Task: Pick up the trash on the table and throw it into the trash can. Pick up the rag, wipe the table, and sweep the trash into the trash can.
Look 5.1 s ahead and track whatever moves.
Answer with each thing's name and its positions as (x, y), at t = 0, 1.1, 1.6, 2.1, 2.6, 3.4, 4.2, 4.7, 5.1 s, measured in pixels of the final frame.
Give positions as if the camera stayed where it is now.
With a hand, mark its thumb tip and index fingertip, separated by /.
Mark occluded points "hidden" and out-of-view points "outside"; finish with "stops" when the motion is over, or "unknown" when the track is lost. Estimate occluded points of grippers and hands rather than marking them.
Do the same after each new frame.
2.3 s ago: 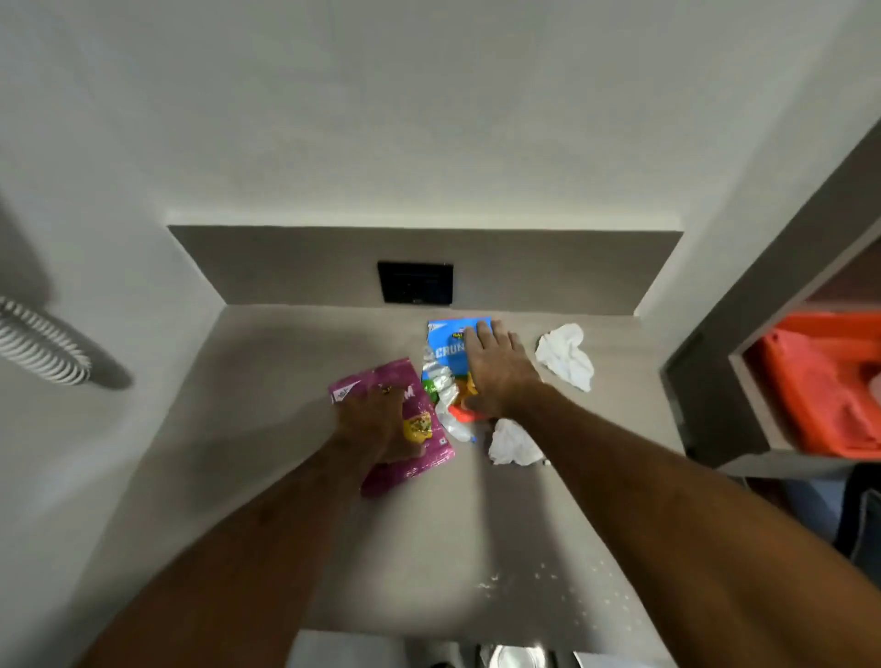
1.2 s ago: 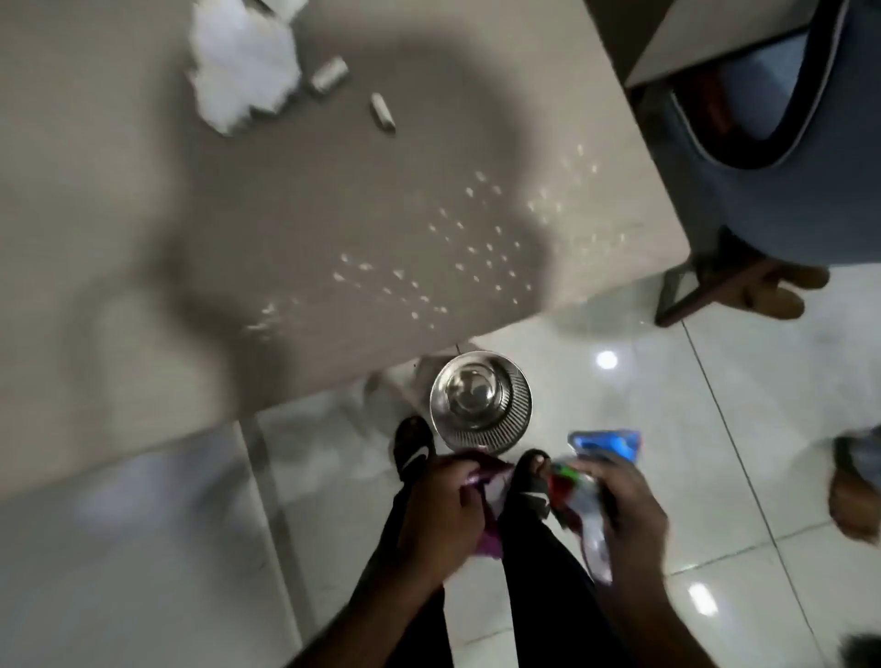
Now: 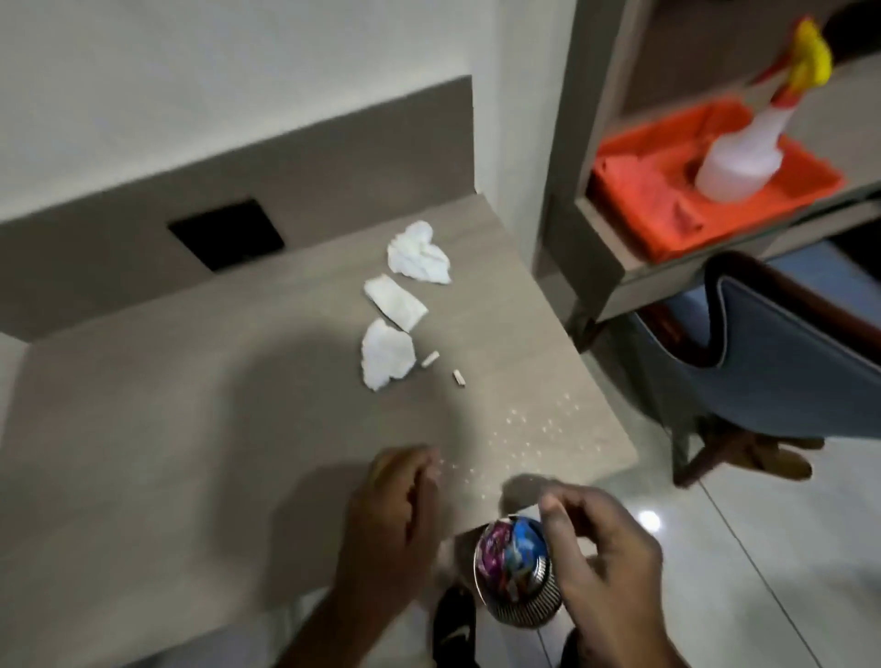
crumpled white tissue: (387, 354) (530, 604) (503, 551) hidden hidden hidden hidden hidden hidden
crumpled white tissues: (418, 255) (584, 569) (538, 562) hidden hidden hidden hidden hidden hidden
red-orange rag: (647, 196) (647, 196) (647, 196) (647, 196) (647, 196) (647, 196) (647, 196) (638, 178) (656, 155)
left hand: (428, 472)/(439, 455) (521, 627)/(533, 619) (510, 578)/(509, 549) (492, 486)/(503, 476) (429, 360)/(431, 368) (517, 583)/(520, 580) (623, 279)/(578, 239) (546, 278)/(502, 239) (550, 265)/(504, 236)
right hand: (547, 504)/(538, 499) (583, 587)/(580, 577) (544, 588)/(542, 563) (551, 506)/(549, 499) (464, 371)/(469, 372) (540, 592)/(541, 592) (683, 309)/(688, 284) (651, 192)/(666, 199) (640, 169)/(657, 170)

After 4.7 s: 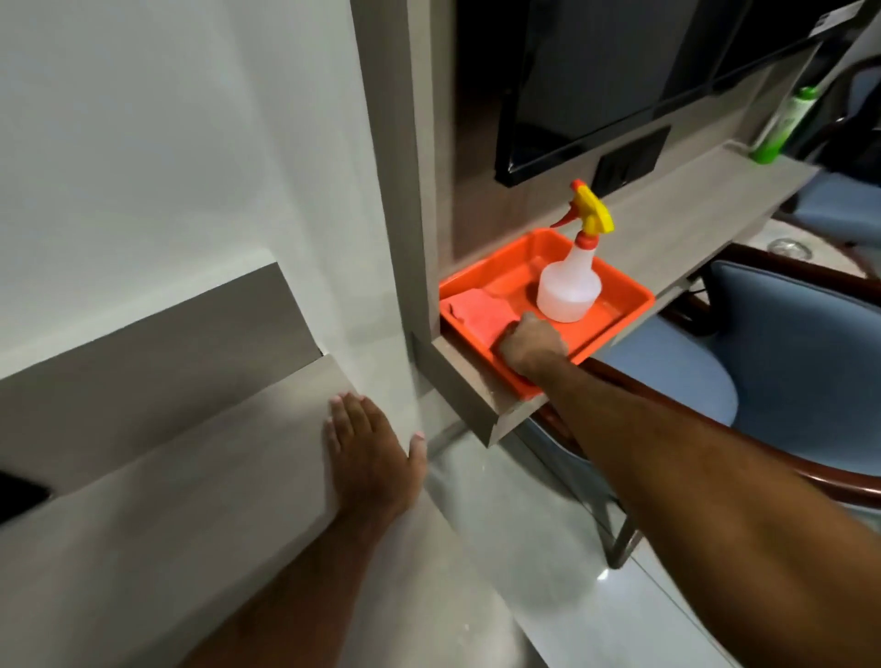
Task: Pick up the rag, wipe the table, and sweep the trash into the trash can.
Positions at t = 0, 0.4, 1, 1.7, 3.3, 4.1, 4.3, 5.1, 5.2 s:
red-orange rag: (485, 315) (494, 301) outside outside outside outside outside outside outside
left hand: (417, 444)/(359, 406) (416, 433)/(361, 403) outside outside outside outside outside outside outside
right hand: (500, 331)/(516, 331) (482, 317)/(499, 314) outside outside outside outside outside outside outside

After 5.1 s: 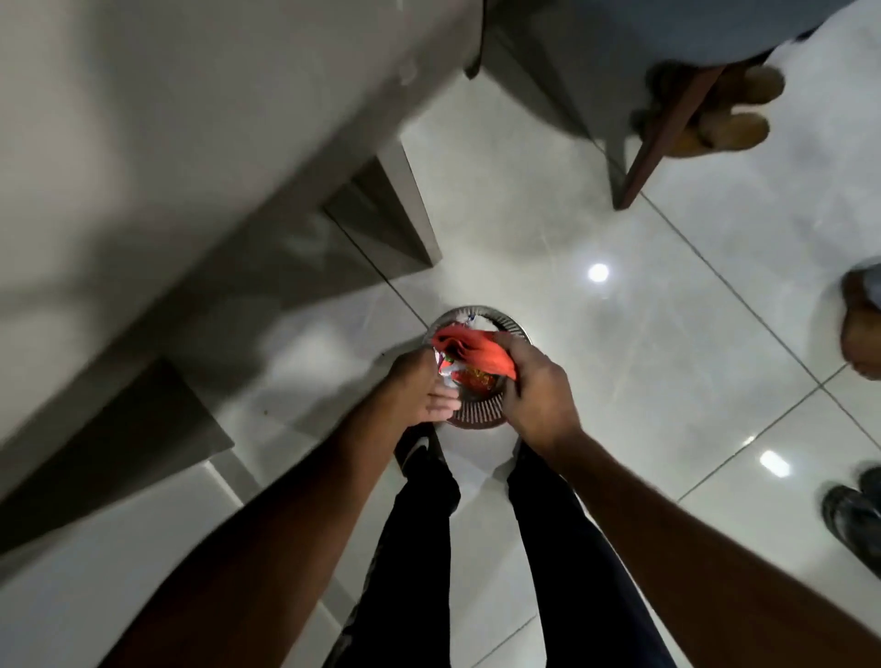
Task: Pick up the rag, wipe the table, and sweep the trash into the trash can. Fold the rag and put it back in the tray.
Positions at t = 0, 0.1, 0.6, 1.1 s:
left hand: (438, 348)/(455, 379) (432, 289)/(463, 340) unknown
right hand: (513, 380)/(495, 338) (519, 402)/(498, 342) (537, 395)/(654, 50) unknown

